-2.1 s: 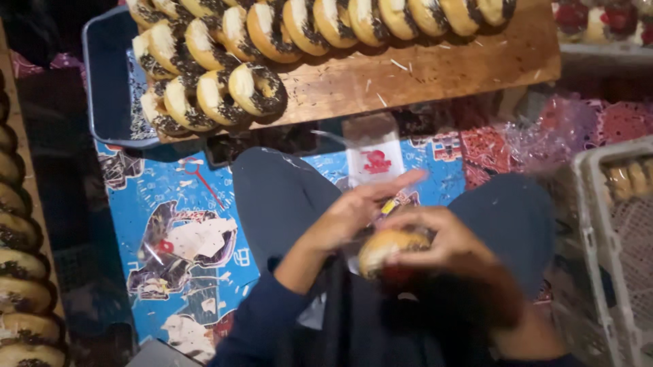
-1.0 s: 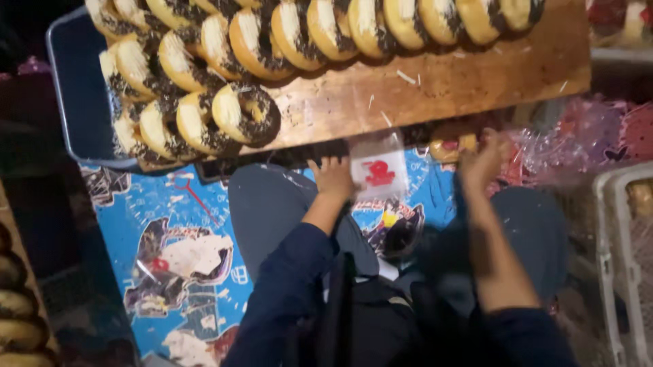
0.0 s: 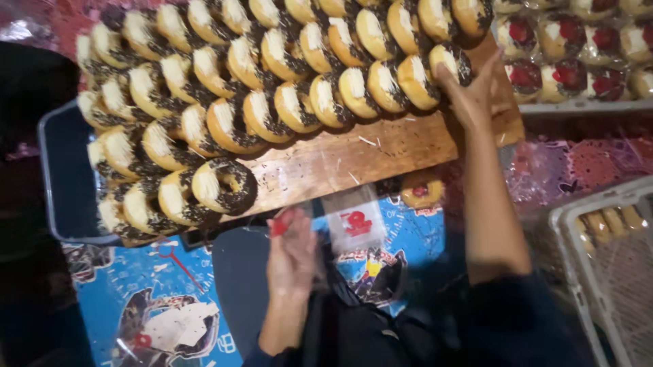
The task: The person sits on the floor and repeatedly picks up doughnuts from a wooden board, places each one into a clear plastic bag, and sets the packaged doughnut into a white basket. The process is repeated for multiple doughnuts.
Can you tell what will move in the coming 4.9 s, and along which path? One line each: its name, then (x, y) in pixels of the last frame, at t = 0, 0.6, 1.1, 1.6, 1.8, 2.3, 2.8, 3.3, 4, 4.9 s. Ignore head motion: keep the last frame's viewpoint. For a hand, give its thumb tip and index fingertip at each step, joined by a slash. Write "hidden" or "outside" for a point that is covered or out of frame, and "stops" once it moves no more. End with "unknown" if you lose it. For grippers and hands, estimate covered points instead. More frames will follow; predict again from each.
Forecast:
chocolate sprinkle doughnut: (451, 66) (466, 126) (418, 253) (422, 339) outside outside (272, 293) (428, 188) (435, 190) (435, 190)
chocolate sprinkle doughnut: (225, 187) (225, 187) (225, 187) (225, 187) (225, 187) (225, 187) (225, 187) (225, 187) (225, 187) (338, 196)
clear plastic bag with red logo: (292, 236) (334, 205) (413, 237) (423, 327) outside outside (271, 295) (426, 188) (434, 189) (434, 189)
clear plastic bag with red logo: hidden hidden hidden hidden hidden hidden hidden hidden (321, 246) (267, 221)
left hand: (268, 223)/(287, 212) (302, 201)/(324, 187) (390, 236)/(388, 218) (405, 297)/(408, 273) (413, 330)/(422, 327) (361, 334)/(379, 302) (255, 311)/(253, 308) (346, 242)/(324, 213) (285, 244)/(283, 229) (222, 228)/(244, 204)
right hand: (443, 73)/(509, 47) (438, 147)/(524, 128) (400, 267)/(483, 221) (446, 286)/(441, 268) (457, 315)/(449, 298) (389, 351)/(379, 326) (309, 272)/(310, 273) (410, 179)/(418, 166) (329, 264)/(323, 235) (323, 215)/(401, 163)

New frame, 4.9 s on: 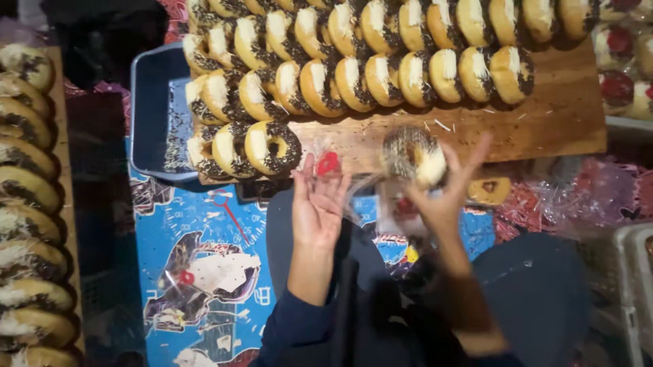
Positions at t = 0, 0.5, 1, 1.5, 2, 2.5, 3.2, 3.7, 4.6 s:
chocolate sprinkle doughnut: (489, 190) (489, 190) (489, 190) (489, 190) (489, 190) (584, 232) outside hidden hidden
chocolate sprinkle doughnut: (413, 158) (442, 205) (492, 290) (452, 324) (302, 218) (468, 183) outside (639, 283) (639, 283)
clear plastic bag with red logo: (489, 190) (489, 190) (489, 190) (489, 190) (489, 190) (584, 232) outside hidden hidden
clear plastic bag with red logo: (329, 179) (422, 191) (468, 263) (439, 319) (296, 220) (463, 184) outside (639, 283) (639, 283)
left hand: (292, 175)/(313, 158) (419, 192)/(431, 182) (476, 259)/(493, 259) (476, 318)/(508, 297) (288, 249)/(285, 251) (440, 195)/(435, 187) (489, 249)/(493, 230) (391, 198)/(380, 180) (199, 220)/(220, 203)
right hand: (391, 177)/(477, 140) (437, 239)/(523, 207) (526, 276)/(519, 254) (469, 306)/(460, 282) (348, 234)/(346, 228) (483, 192)/(488, 186) outside (516, 219)/(513, 198) (274, 192)/(299, 128)

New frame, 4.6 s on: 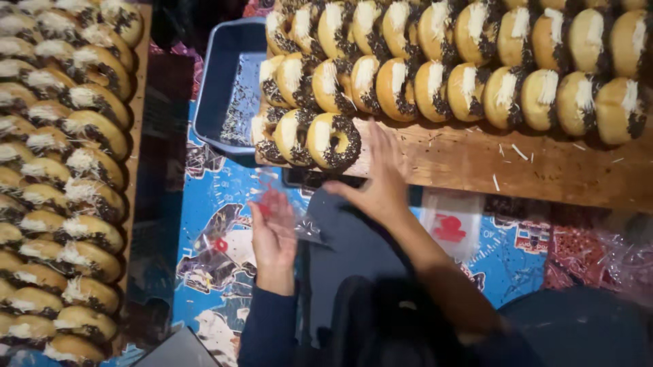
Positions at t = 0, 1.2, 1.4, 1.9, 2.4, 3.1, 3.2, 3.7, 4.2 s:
chocolate sprinkle doughnut: (334, 142) (525, 246) (530, 278) outside (507, 350) (433, 246) (515, 213) (553, 226) (553, 226)
clear plastic bag with red logo: (278, 211) (507, 228) (535, 272) outside (504, 353) (433, 246) (515, 213) (553, 226) (553, 226)
clear plastic bag with red logo: hidden hidden hidden hidden hidden hidden hidden (449, 218) (416, 265)
left hand: (256, 201)/(278, 189) (488, 226)/(485, 203) (499, 236)/(490, 217) outside/(570, 354) (510, 308)/(538, 297) (399, 269)/(393, 243) (439, 253)/(428, 213) (431, 228)/(429, 189) (414, 257)/(387, 220)
right hand: (336, 190)/(376, 133) (511, 276)/outside (557, 300)/(600, 282) (610, 356)/(623, 333) (504, 337)/(496, 319) (452, 244)/(448, 224) (512, 221)/(514, 211) (435, 197)/(435, 177) (438, 268)/(427, 244)

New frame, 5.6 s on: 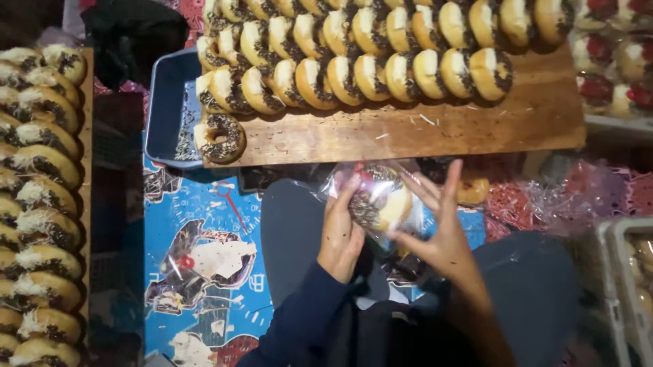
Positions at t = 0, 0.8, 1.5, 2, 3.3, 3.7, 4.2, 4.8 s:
chocolate sprinkle doughnut: (380, 205) (457, 313) (430, 314) hidden (479, 175) stops
chocolate sprinkle doughnut: (219, 139) (219, 139) (219, 139) (219, 139) (219, 139) (219, 139) (219, 139) (371, 138)
clear plastic bag with red logo: (369, 194) (446, 299) (426, 310) hidden (479, 176) stops
clear plastic bag with red logo: hidden hidden hidden hidden hidden (394, 199) (192, 229) (275, 209)
left hand: (358, 177)/(358, 163) (436, 275)/(454, 273) (415, 278)/(431, 283) (421, 327)/(432, 323) (382, 205)/(372, 176) (378, 204)/(370, 181) (172, 220)/(188, 207) (247, 200)/(262, 191)
right hand: (383, 222)/(451, 156) (460, 285)/(459, 263) (463, 297)/(463, 268) (429, 303)/(424, 280) (468, 169)/(488, 157) (382, 189)/(390, 191) (232, 183)/(249, 131) (366, 173)/(414, 116)

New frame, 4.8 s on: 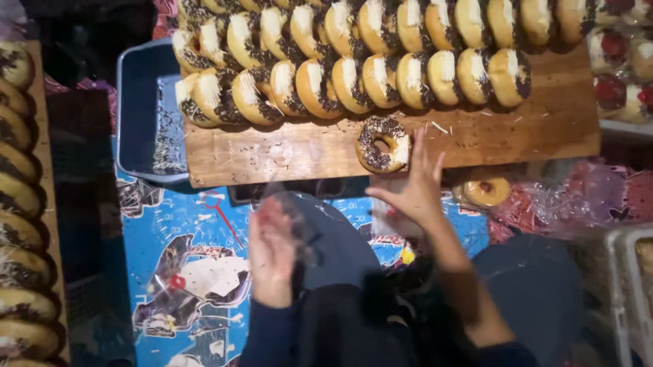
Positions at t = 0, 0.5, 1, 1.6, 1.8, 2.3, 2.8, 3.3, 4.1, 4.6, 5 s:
chocolate sprinkle doughnut: (487, 191) (487, 191) (487, 191) (487, 191) (487, 191) (487, 191) (487, 191) (487, 191) outside hidden hidden
chocolate sprinkle doughnut: (384, 145) (423, 209) (474, 225) (487, 299) (507, 335) (460, 325) (328, 229) (437, 184) outside hidden hidden
clear plastic bag with red logo: (485, 191) (485, 191) (485, 191) (485, 191) (485, 191) (485, 191) (485, 191) (485, 191) outside hidden hidden
clear plastic bag with red logo: (280, 221) (388, 199) (465, 217) (479, 286) (499, 326) (454, 326) (328, 230) (436, 184) outside hidden hidden
left hand: (250, 213)/(265, 202) (352, 192)/(369, 180) (454, 220)/(461, 206) (472, 281)/(485, 251) (487, 325)/(502, 260) (487, 327)/(490, 260) (314, 251)/(306, 251) (409, 195)/(405, 188) (489, 263)/(493, 239) (389, 219)/(385, 205) (390, 221)/(381, 185)
right hand: (377, 181)/(430, 121) (417, 250)/(505, 191) (489, 265)/(596, 211) (512, 318)/(506, 290) (517, 319)/(520, 301) (459, 329)/(452, 298) (363, 232)/(361, 225) (446, 196)/(453, 187) outside outside (388, 179)/(389, 151)

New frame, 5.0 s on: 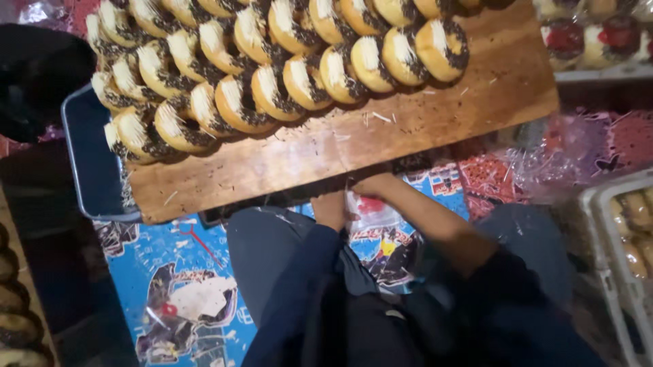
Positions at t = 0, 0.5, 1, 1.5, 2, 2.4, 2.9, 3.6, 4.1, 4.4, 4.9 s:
chocolate sprinkle doughnut: (442, 49) (442, 49) (442, 49) (454, 101) (417, 228) (401, 210) (451, 337) (364, 299) (291, 254) (399, 185) (432, 176)
clear plastic bag with red logo: (369, 206) (361, 209) (305, 204) (284, 220) (366, 196) (391, 200) (446, 324) (365, 302) (291, 256) (398, 185) (432, 176)
left hand: (356, 218)/(342, 184) (354, 217)/(338, 184) (285, 189)/(303, 181) (265, 207)/(280, 198) (333, 186)/(353, 174) (391, 207)/(405, 195) (433, 300)/(437, 294) (321, 274)/(339, 268) (269, 290)/(265, 284) (340, 245)/(324, 217) (350, 220)/(337, 186)
right hand: (341, 179)/(338, 151) (351, 193)/(352, 188) (420, 128)/(458, 92) (444, 130)/(521, 93) (417, 254)/(510, 206) (431, 275)/(519, 238) (463, 310)/(458, 292) (389, 246)/(372, 245) (318, 253)/(319, 253) (407, 190)/(418, 176) (347, 190)/(344, 173)

